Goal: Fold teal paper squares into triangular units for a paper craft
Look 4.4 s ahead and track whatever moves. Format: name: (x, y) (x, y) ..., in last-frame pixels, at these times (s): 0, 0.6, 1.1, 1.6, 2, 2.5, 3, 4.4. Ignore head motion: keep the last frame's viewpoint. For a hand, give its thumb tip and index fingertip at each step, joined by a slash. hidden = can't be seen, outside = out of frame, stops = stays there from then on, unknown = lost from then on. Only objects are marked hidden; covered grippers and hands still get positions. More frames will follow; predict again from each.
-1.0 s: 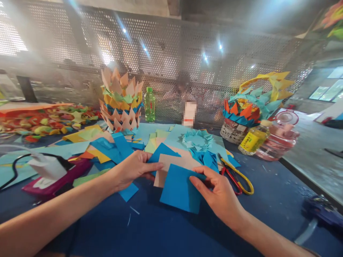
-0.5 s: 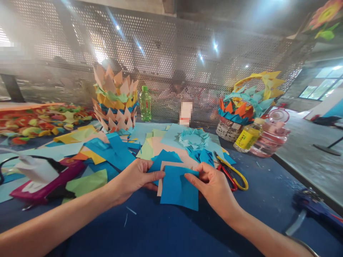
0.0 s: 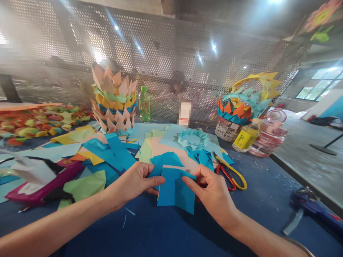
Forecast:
teal paper square: (177, 189) (177, 189) (172, 179) (171, 176) (172, 175) (171, 175) hidden (180, 206)
teal paper square: (157, 164) (157, 165) (156, 158) (155, 155) (154, 155) (154, 155) (159, 159) (165, 158)
pale pink paper square: (171, 168) (162, 172) hidden hidden hidden hidden (177, 182) (165, 193)
left hand: (172, 181)/(167, 184) (174, 185)/(168, 187) (167, 174)/(163, 176) (166, 170)/(163, 173) (165, 170)/(162, 173) (165, 170)/(163, 174) (161, 162)/(151, 170) (161, 164)/(165, 154)
right hand: (183, 177)/(195, 186) (184, 177)/(195, 184) (183, 173)/(190, 168) (183, 174)/(192, 189) (183, 174)/(192, 188) (183, 174)/(192, 189) (194, 173)/(191, 177) (191, 184)/(182, 187)

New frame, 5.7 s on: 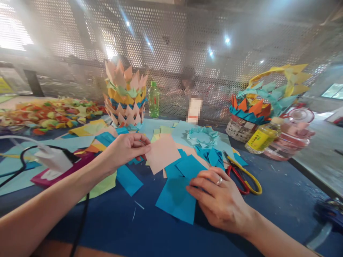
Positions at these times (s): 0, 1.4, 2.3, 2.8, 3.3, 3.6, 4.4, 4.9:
pale pink paper square: (162, 153) (185, 176) (194, 194) (197, 192) (195, 191) (196, 190) hidden hidden
light green paper square: (101, 186) hidden (177, 188) (180, 186) (179, 186) (179, 187) (107, 167) (107, 167)
right hand: (198, 190)/(188, 190) (192, 175)/(193, 178) (192, 177)/(195, 185) (192, 174)/(191, 180) (193, 174)/(190, 181) (193, 174)/(190, 181) (191, 182)/(191, 179) (185, 193)/(190, 182)

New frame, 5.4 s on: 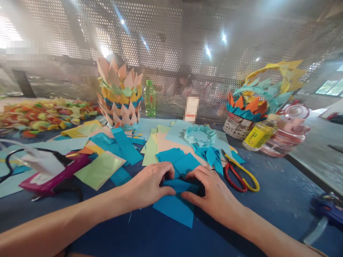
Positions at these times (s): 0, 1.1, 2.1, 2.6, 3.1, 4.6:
teal paper square: (176, 201) (178, 177) (183, 165) (181, 168) (182, 172) (183, 175)
right hand: (182, 194)/(186, 183) (192, 170)/(194, 169) (194, 170)/(204, 178) (191, 171)/(196, 162) (188, 176)/(195, 184) (189, 177)/(195, 188)

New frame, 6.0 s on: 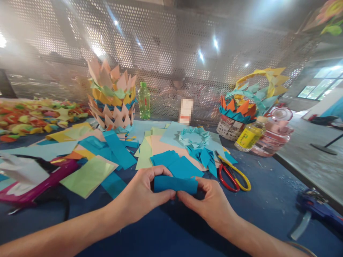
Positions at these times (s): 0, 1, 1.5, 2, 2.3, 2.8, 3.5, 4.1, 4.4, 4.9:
teal paper square: (176, 185) (161, 165) (174, 185) (181, 174) (181, 174) (174, 185) (178, 180) (177, 182) (176, 185) (175, 182)
left hand: (176, 193)/(172, 187) (166, 174)/(160, 166) (172, 194)/(169, 186) (165, 178)/(161, 173) (167, 181)/(165, 170) (173, 194)/(176, 178) (170, 168)/(167, 171) (168, 180)/(167, 176) (168, 182)/(170, 174) (161, 182)/(171, 186)
right hand: (178, 192)/(177, 198) (189, 179)/(189, 182) (177, 194)/(178, 200) (183, 179)/(188, 186) (182, 180)/(184, 187) (177, 193)/(180, 201) (181, 182)/(184, 186) (181, 183)/(183, 174) (183, 193)/(171, 188) (178, 196)/(176, 196)

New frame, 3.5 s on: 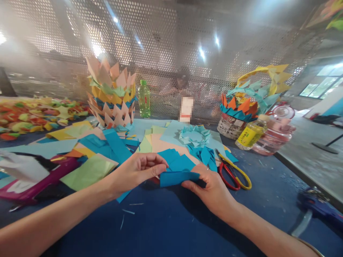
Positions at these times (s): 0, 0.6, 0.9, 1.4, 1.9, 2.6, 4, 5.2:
left hand: (170, 167)/(167, 169) (168, 179)/(167, 175) (168, 180)/(170, 172) (161, 180)/(172, 184) (158, 194)/(160, 203) (157, 193)/(172, 197) (160, 173)/(166, 186) (170, 183)/(171, 191)
right hand: (181, 180)/(184, 184) (181, 181)/(184, 173) (183, 192)/(171, 187) (178, 194)/(176, 194) (176, 190)/(182, 193) (178, 185)/(184, 190) (185, 190)/(172, 196) (181, 198)/(170, 200)

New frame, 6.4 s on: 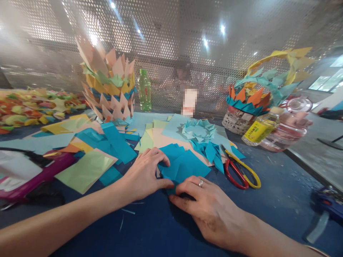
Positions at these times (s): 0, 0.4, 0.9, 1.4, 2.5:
teal paper square: (174, 179) (172, 179) (179, 180) (183, 177) (178, 193)
left hand: (170, 182)/(167, 168) (164, 167)/(164, 162) (159, 199)/(164, 205) (159, 199)/(171, 201) (154, 201)/(166, 204)
right hand: (185, 202)/(169, 200) (186, 202)/(169, 202) (184, 203)/(172, 205) (199, 168)/(184, 166) (183, 206)/(182, 204)

